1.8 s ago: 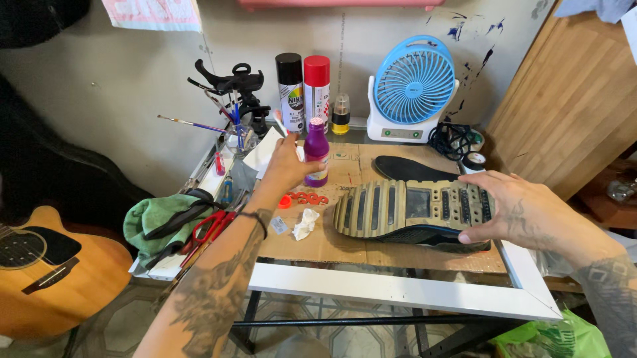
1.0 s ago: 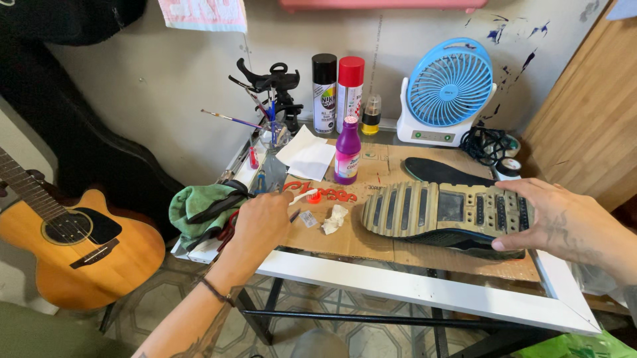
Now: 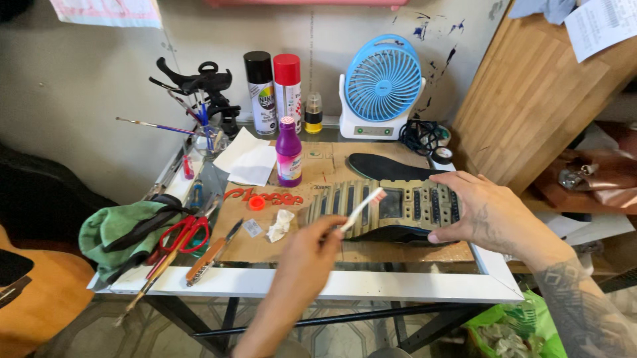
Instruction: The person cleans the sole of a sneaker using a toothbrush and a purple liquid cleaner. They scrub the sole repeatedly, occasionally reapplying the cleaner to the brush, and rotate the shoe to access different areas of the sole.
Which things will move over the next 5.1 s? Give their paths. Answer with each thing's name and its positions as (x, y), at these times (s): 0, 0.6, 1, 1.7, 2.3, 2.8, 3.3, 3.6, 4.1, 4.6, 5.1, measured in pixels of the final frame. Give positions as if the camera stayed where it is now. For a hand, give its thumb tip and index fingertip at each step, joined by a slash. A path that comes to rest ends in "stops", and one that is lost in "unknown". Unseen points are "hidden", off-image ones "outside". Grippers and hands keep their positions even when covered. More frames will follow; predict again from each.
white and red toothbrush: (350, 221) (387, 208) (389, 214) (380, 237) (380, 222) (385, 206) (375, 196) (398, 211) (360, 205) (366, 208) (390, 221)
left hand: (334, 238)/(338, 226) (370, 228)/(382, 207) (372, 241)/(384, 216) (367, 260)/(377, 234) (368, 246)/(375, 223) (373, 230)/(381, 204) (369, 217)/(373, 201) (380, 236)/(386, 215) (359, 222)/(366, 203) (362, 230)/(366, 209) (373, 252)/(377, 225)
right hand: (427, 240)/(433, 177) (425, 240)/(430, 176) (425, 239)/(428, 176) (426, 237)/(427, 176) (425, 236)/(428, 177) (425, 242)/(430, 183) (422, 245)/(430, 184) (420, 244)/(430, 182) (423, 247)/(431, 190) (423, 248)/(432, 184) (419, 246)/(432, 184)

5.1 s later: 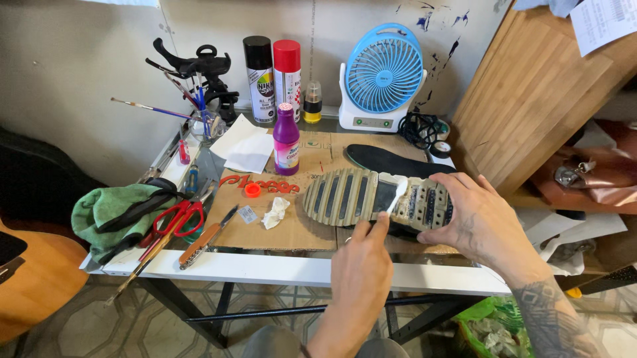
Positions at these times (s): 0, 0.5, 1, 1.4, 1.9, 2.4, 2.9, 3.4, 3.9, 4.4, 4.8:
white and red toothbrush: (388, 212) (388, 206) (357, 233) (365, 236) (375, 232) (359, 243) (371, 238) (357, 234) (355, 232) (364, 241) (346, 237)
left hand: (370, 243)/(375, 216) (379, 239)/(385, 206) (354, 255)/(358, 232) (369, 259)/(371, 236) (363, 261)/(364, 237) (354, 265)/(357, 240) (350, 265)/(356, 237) (350, 260)/(354, 235) (349, 262)/(353, 235) (345, 265)/(348, 241) (343, 261)/(345, 237)

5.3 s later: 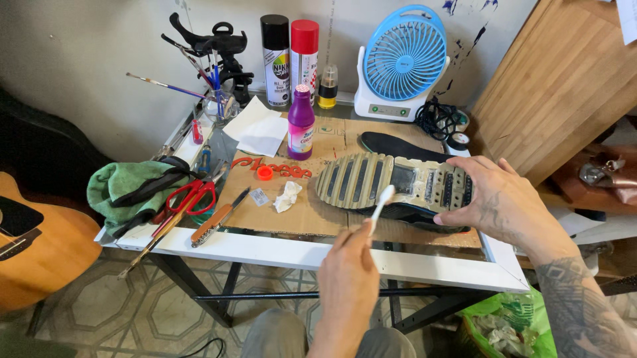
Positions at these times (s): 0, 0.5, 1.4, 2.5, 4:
white and red toothbrush: (373, 219) (396, 215) (389, 233) (421, 228) (404, 223)
left hand: (372, 243)/(374, 218) (383, 246)/(386, 222) (376, 256)/(378, 236) (404, 252)/(408, 224) (388, 245)/(399, 216)
right hand: (434, 222)/(448, 167) (435, 221)/(448, 166) (437, 221)/(448, 165) (445, 226)/(449, 161) (456, 230)/(447, 159)

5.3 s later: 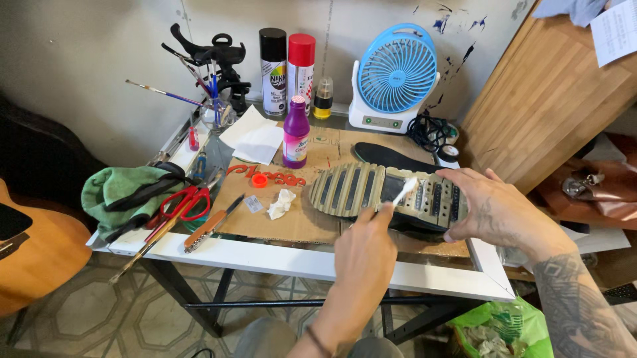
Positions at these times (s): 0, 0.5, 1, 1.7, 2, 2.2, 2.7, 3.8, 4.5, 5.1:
white and red toothbrush: (392, 205) (384, 204) (377, 197) (360, 224) (366, 225) (370, 243) (366, 233) (374, 205) (387, 192) (386, 204)
left hand: (379, 235)/(386, 207) (375, 227)/(381, 204) (368, 223)/(375, 201) (351, 252)/(356, 226) (360, 260)/(366, 230) (354, 273)/(361, 240) (351, 267)/(360, 231) (366, 231)/(370, 207) (388, 215)/(388, 197) (397, 227)/(393, 206)

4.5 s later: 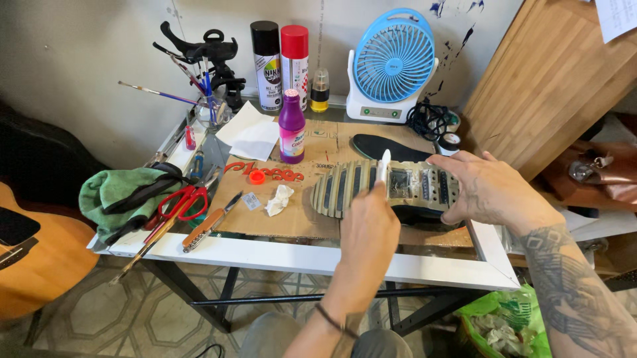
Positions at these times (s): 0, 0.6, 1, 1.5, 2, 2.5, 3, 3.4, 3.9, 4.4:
white and red toothbrush: (382, 182) (381, 194) (401, 197) (348, 171) (349, 160) (352, 153) (367, 155) (365, 154) (369, 156) (347, 163)
left hand: (384, 205)/(384, 187) (393, 217)/(389, 196) (396, 216)/(392, 194) (325, 178)/(344, 172) (335, 160)/(349, 154) (344, 153)/(348, 150) (353, 152)/(356, 150) (347, 150)/(351, 148) (349, 159)/(356, 154) (344, 166)/(348, 161)

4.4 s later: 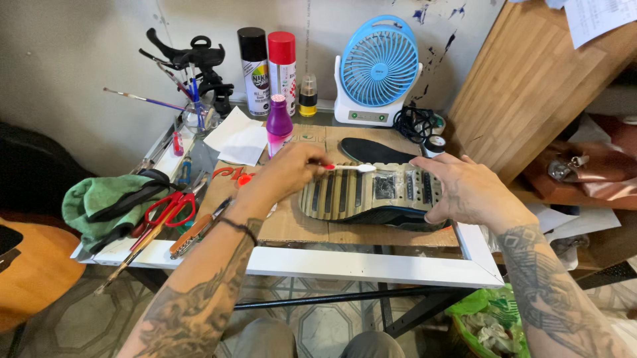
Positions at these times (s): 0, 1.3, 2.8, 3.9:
white and red toothbrush: (335, 167) (385, 200) (366, 189) (373, 196)
left hand: (332, 170)/(337, 165) (377, 210)/(379, 212) (366, 207)/(370, 205) (367, 205)/(368, 208)

